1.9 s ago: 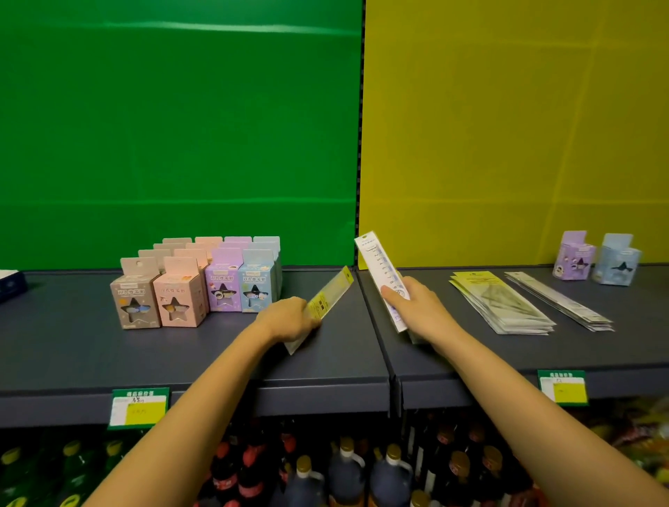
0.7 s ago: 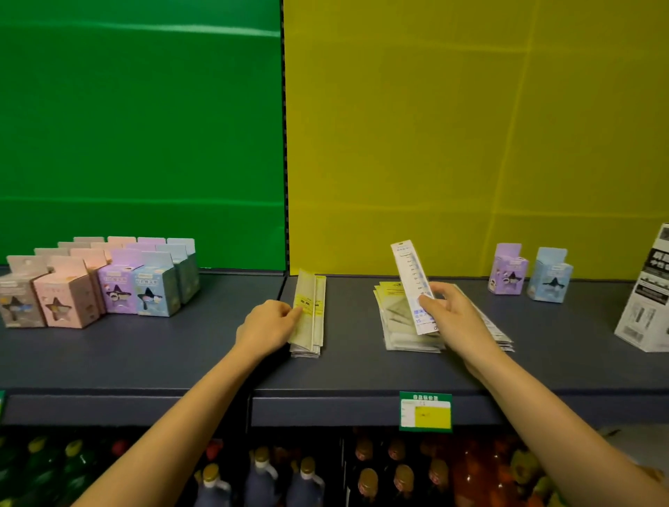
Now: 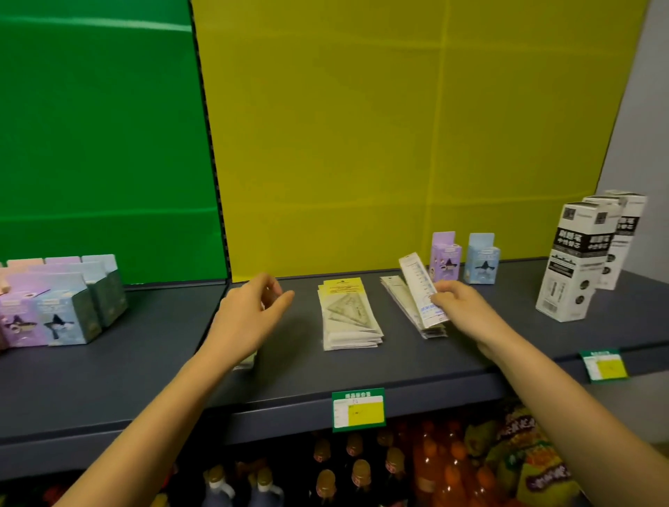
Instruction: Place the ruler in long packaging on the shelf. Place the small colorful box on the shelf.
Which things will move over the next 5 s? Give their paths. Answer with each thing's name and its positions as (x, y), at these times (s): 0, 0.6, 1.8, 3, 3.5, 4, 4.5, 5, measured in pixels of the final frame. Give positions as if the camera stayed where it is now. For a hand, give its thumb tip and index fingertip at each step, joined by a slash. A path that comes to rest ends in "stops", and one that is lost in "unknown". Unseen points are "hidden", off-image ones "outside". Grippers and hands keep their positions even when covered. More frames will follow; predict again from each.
short ruler in white sleeve: (423, 290) (407, 303) (405, 306) (401, 296) stops
small purple box with star window: (445, 259) (445, 259) (445, 259) (438, 249) (362, 254) (29, 386) outside outside
small blue box with star window: (482, 262) (482, 262) (482, 262) (472, 259) (423, 253) (220, 319) (39, 365) (52, 330)
left hand: (292, 287)/(283, 295) (416, 300)/(409, 296) (429, 269)/(398, 272) (449, 252)/(431, 238) (370, 245)/(362, 234) (35, 375)/(21, 357) outside outside
right hand: (432, 294)/(425, 289) (429, 298)/(425, 294) (432, 267)/(412, 280) (464, 257)/(473, 249) (422, 239)/(419, 234) (211, 303)/(217, 289) (14, 352)/(49, 323) (40, 320)/(64, 296)

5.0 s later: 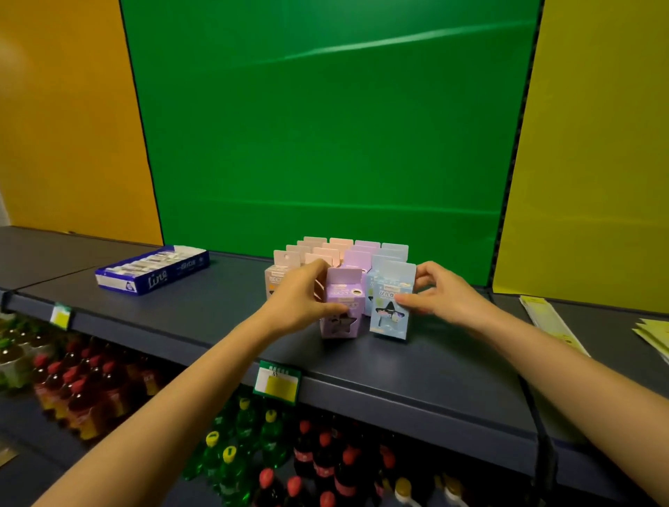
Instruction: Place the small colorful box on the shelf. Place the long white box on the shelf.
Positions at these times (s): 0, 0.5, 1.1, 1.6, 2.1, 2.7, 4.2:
small purple box with star window: (342, 307) (330, 290) (317, 285) (297, 274) stops
small blue box with star window: (391, 305) (375, 301) (370, 299) stops
left hand: (349, 306)/(331, 284) (352, 289)/(351, 258) (345, 280)/(356, 245) (279, 245)/(268, 219) (271, 256)/(297, 264) (279, 251)/(296, 262) (360, 313)/(355, 316)
right hand: (393, 295)/(404, 278) (382, 298)/(397, 275) (381, 296)/(396, 274) (390, 283)/(408, 274) (413, 267)/(387, 269) (427, 247)/(421, 262) (535, 361)/(529, 351)

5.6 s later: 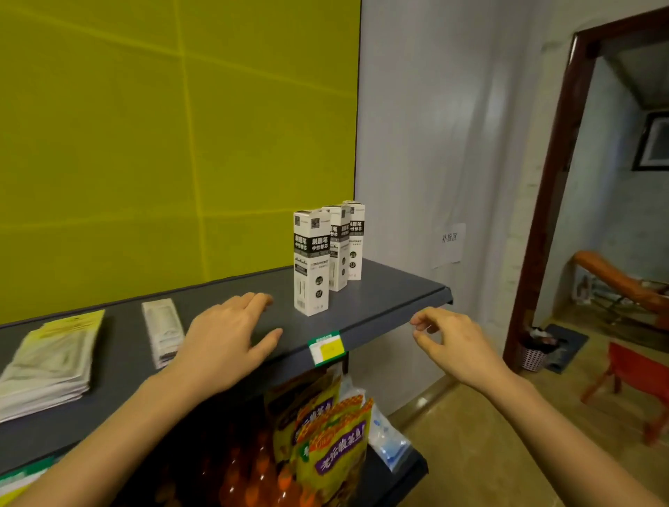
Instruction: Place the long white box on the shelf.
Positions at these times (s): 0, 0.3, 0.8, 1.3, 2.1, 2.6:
tall white pen refill box: (311, 262) (311, 262) (308, 262) (307, 257) (296, 258) (272, 268)
tall white pen refill box: (337, 248) (337, 248) (337, 248) (337, 248) (318, 254) (299, 262)
tall white pen refill box: (355, 240) (355, 240) (355, 240) (358, 239) (338, 250) (324, 257)
left hand: (284, 331)/(271, 306) (322, 301)/(297, 264) (332, 292)/(299, 263) (325, 280)/(303, 261) (318, 286)/(304, 267) (293, 302)/(286, 274)
right hand: (412, 330)/(408, 323) (398, 292)/(395, 281) (360, 256)/(361, 236) (359, 251)/(351, 239) (342, 264)/(328, 249) (325, 275)/(315, 257)

